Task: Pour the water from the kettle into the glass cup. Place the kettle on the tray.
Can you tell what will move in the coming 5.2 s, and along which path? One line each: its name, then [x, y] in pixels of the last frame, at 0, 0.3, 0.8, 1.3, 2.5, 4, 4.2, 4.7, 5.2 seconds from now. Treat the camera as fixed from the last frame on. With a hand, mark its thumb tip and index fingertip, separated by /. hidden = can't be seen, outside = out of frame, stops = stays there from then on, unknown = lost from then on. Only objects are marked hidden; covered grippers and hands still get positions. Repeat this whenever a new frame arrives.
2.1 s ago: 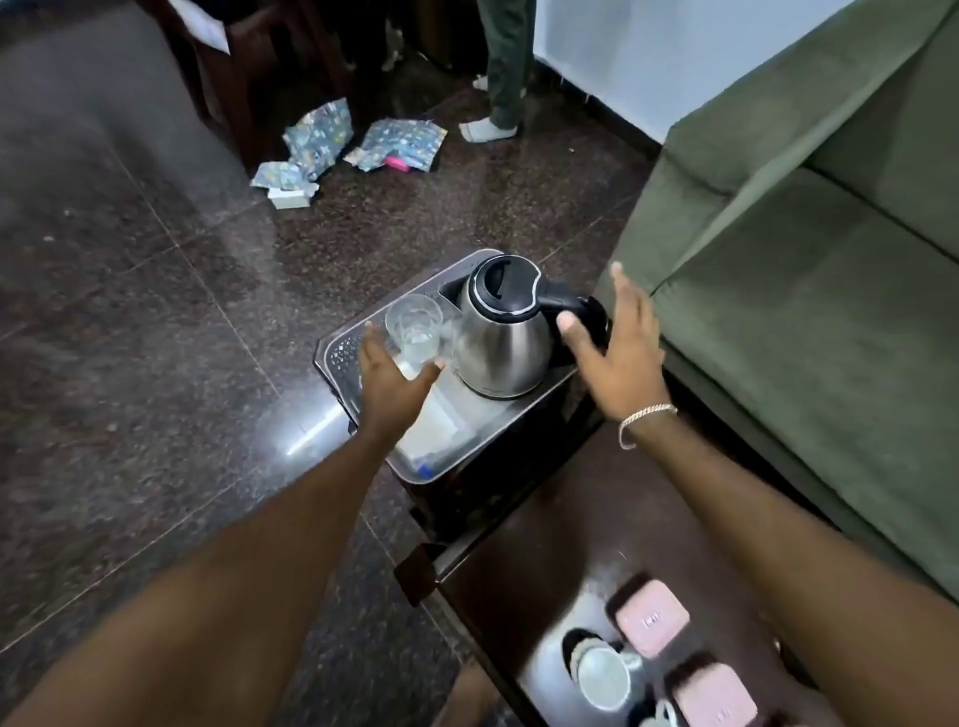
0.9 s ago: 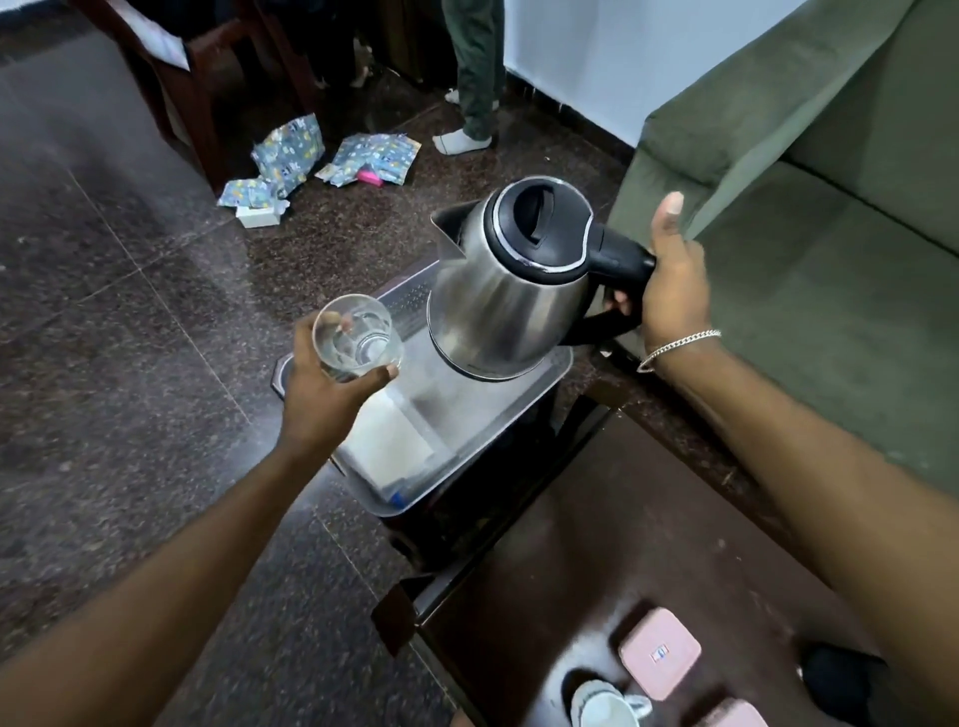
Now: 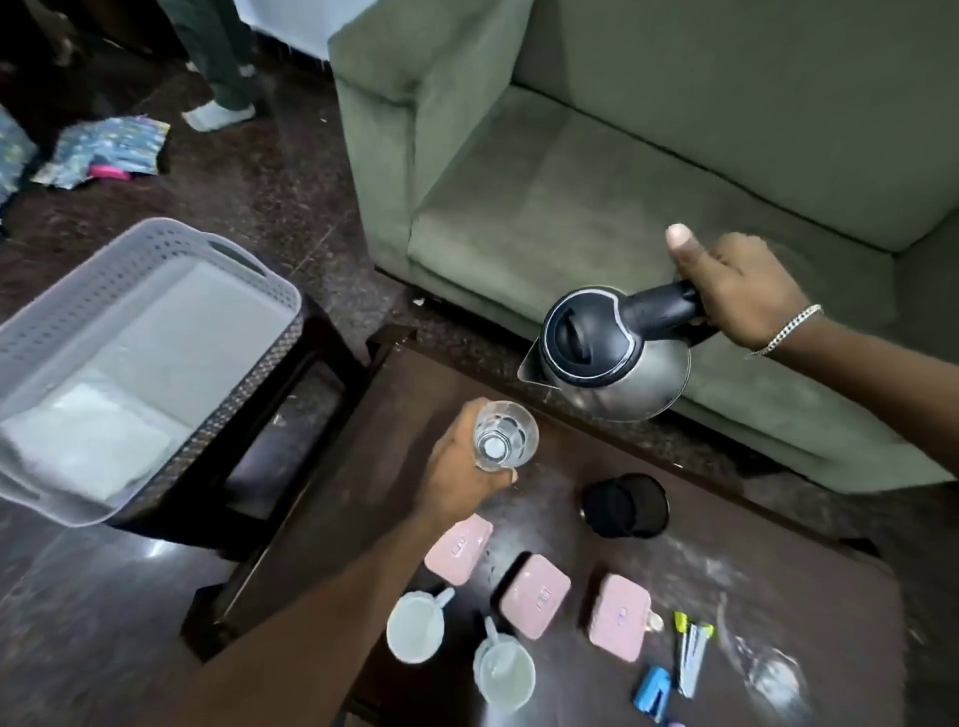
steel electric kettle: [617, 354] [642, 388] [637, 398] [638, 405] [647, 407] [480, 228] [314, 174] [130, 262] [172, 295]
clear drinking glass: [503, 436] [532, 444] stops
left hand: [516, 482]/[498, 408] [540, 488]/[528, 420] [537, 490]/[526, 422] [539, 488]/[526, 424] [540, 489]/[528, 426] [426, 317]/[375, 228] [258, 268]/[202, 163] [72, 335]/[26, 239] [120, 354]/[79, 267]
right hand: [670, 224]/[713, 305] [648, 294]/[695, 350] [608, 327]/[681, 358] [601, 336]/[672, 365] [609, 341]/[674, 364] [608, 20]/[603, 143] outside/[423, 75] [190, 136]/[216, 209] [216, 196]/[240, 249]

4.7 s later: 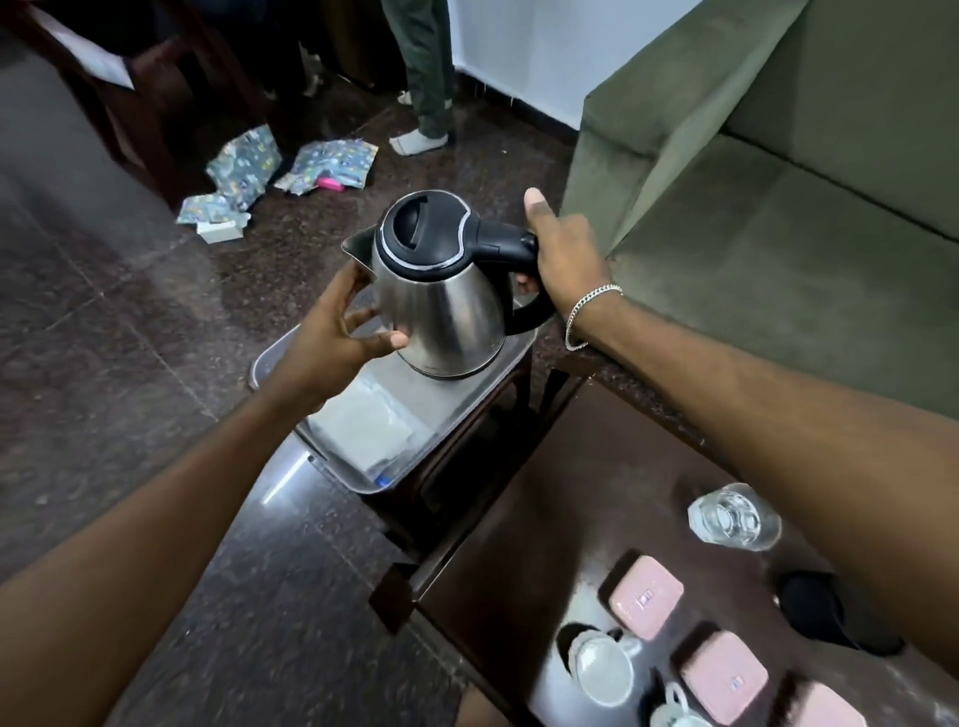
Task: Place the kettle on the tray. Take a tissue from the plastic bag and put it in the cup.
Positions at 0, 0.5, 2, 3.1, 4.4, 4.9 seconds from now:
steel electric kettle: [442, 285] [443, 310] [441, 318] stops
clear zip bag with blue seal: [364, 429] [364, 429] [351, 416] [798, 574] outside outside
white tissue: [361, 427] [361, 427] [348, 412] hidden outside outside
left hand: [409, 341]/[387, 260] [408, 357]/[394, 282] [340, 400]/[331, 389] [843, 584]/[839, 570] outside outside
right hand: [535, 192]/[543, 254] [513, 236]/[522, 283] [383, 432]/[387, 396] [854, 596]/[822, 577] outside outside

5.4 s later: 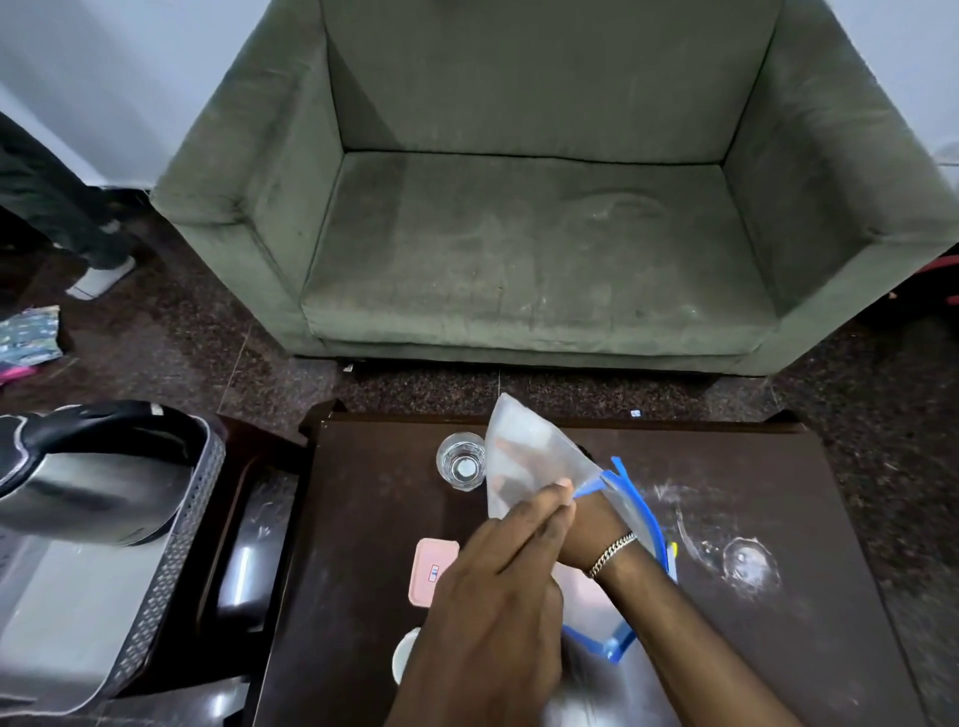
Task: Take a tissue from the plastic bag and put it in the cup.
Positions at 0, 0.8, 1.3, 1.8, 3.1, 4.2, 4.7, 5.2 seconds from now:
clear zip bag with blue seal: [562, 517] [498, 516] [498, 522] [485, 539] [492, 485] [512, 464] [487, 470] [354, 541]
white tissue: [524, 457] [555, 512] [626, 481] [598, 457] [577, 460] stops
left hand: [541, 579]/[579, 511] [448, 529]/[468, 466] [440, 528]/[461, 470] [431, 529]/[451, 476] [447, 479]/[438, 454] [470, 493]/[420, 404] [420, 500]/[400, 459] [198, 504]/[204, 520]
right hand: [521, 534]/[553, 540] [582, 478]/[590, 416] [662, 461]/[655, 450] [637, 451]/[611, 439] [534, 559]/[541, 556] [576, 484]/[581, 418] [545, 475]/[546, 435] [367, 482]/[388, 509]

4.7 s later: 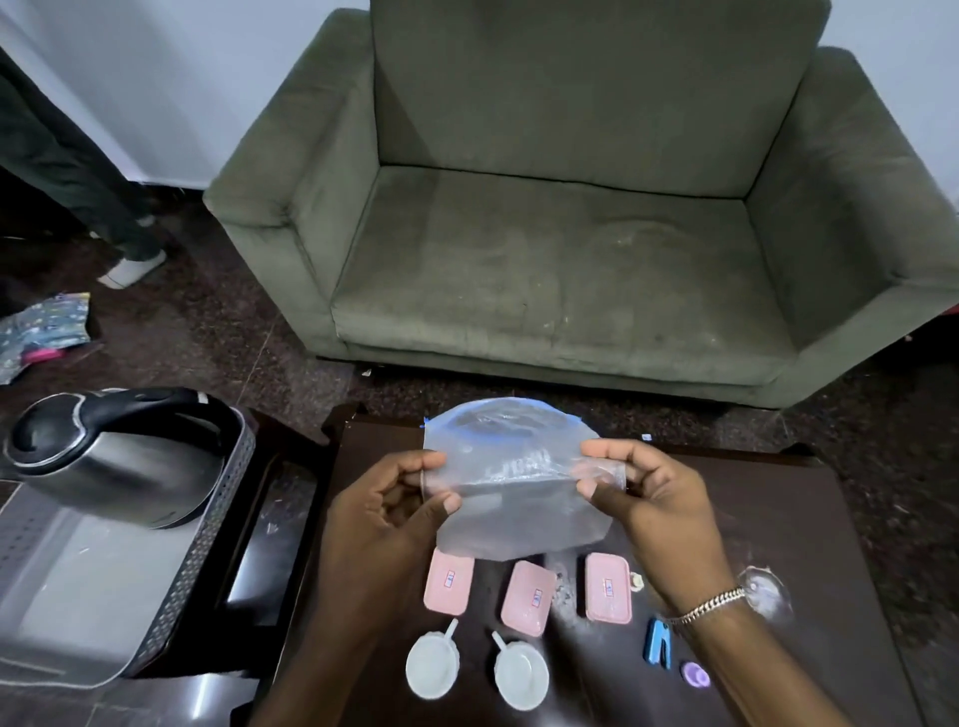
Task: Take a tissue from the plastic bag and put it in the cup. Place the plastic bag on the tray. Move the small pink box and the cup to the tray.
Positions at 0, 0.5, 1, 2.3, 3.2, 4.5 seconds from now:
clear zip bag with blue seal: [514, 480] [346, 541] [100, 570] [45, 637] stops
small pink box: [450, 580] [450, 580] [450, 580] [450, 580] [450, 577] [49, 610]
small pink box: [529, 598] [529, 598] [529, 598] [529, 598] [521, 595] [88, 609]
left hand: [460, 502]/[444, 461] [250, 490]/[255, 506] [30, 585]/[30, 551] [128, 576]/[113, 558] [428, 585]/[420, 584] [5, 626]/[2, 628]
right hand: [579, 485]/[582, 447] [412, 481]/[430, 508] [162, 561]/[154, 543] [233, 585]/[231, 578] [540, 617]/[538, 613] [116, 604]/[113, 583]

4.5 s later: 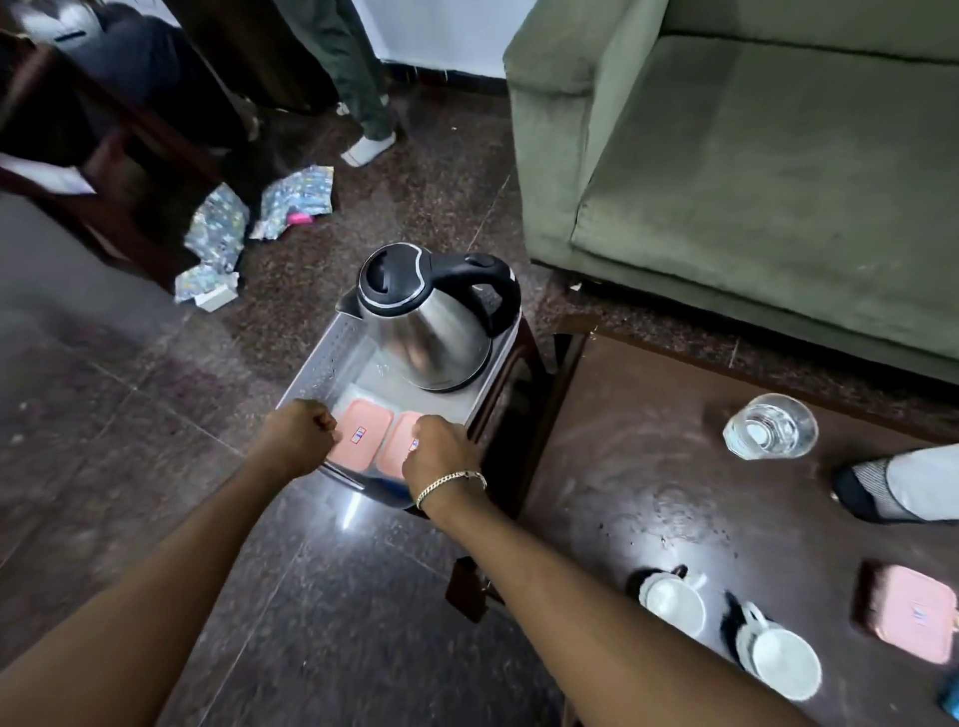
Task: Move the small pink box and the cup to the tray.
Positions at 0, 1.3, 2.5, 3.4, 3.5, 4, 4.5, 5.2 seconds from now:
small pink box: [399, 445] [411, 463] stops
small white cup: [673, 603] [673, 603] [412, 448] [370, 367] [373, 370] [375, 368] [371, 366] [370, 373]
small white cup: [781, 658] [761, 635] [547, 467] [441, 403] [437, 403] [435, 404] [432, 402] [439, 408]
left hand: [334, 437]/[331, 437] [650, 568]/[630, 519] [438, 478]/[394, 425] [390, 388]/[353, 372] [392, 389]/[357, 371] [397, 387]/[360, 373] [395, 391]/[359, 362] [387, 414]/[353, 389]
right hand: [425, 449]/[418, 430] [753, 620]/[753, 596] [546, 515]/[553, 438] [414, 427]/[461, 388] [412, 427]/[459, 391] [411, 421]/[462, 396] [403, 415]/[461, 398] [549, 480]/[588, 450]

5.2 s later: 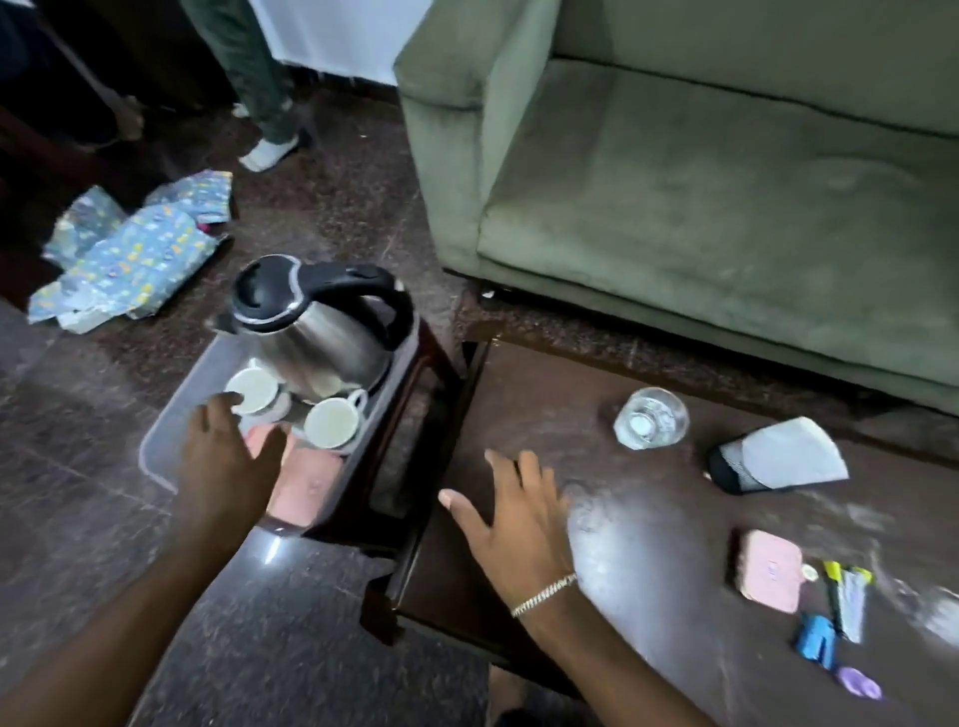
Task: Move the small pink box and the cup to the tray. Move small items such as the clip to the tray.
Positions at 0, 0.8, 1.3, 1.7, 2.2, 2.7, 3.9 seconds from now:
small pink box: [770, 570] [792, 578] [772, 581] [722, 551] [513, 470] [181, 424] [221, 432]
bunch of yellow-tipped clips: [848, 597] [883, 603] [874, 596] [847, 584] [592, 482] [283, 447] [255, 449]
left hand: [284, 432]/[244, 408] [793, 631]/[806, 532] [762, 615]/[797, 545] [712, 586]/[747, 507] [503, 521]/[531, 418] [168, 479]/[197, 379] [199, 475]/[216, 406]
right hand: [451, 489]/[492, 455] [876, 627]/[897, 594] [869, 618]/[863, 577] [828, 584]/[842, 559] [575, 487]/[584, 454] [276, 449]/[291, 430] [275, 449]/[282, 428]

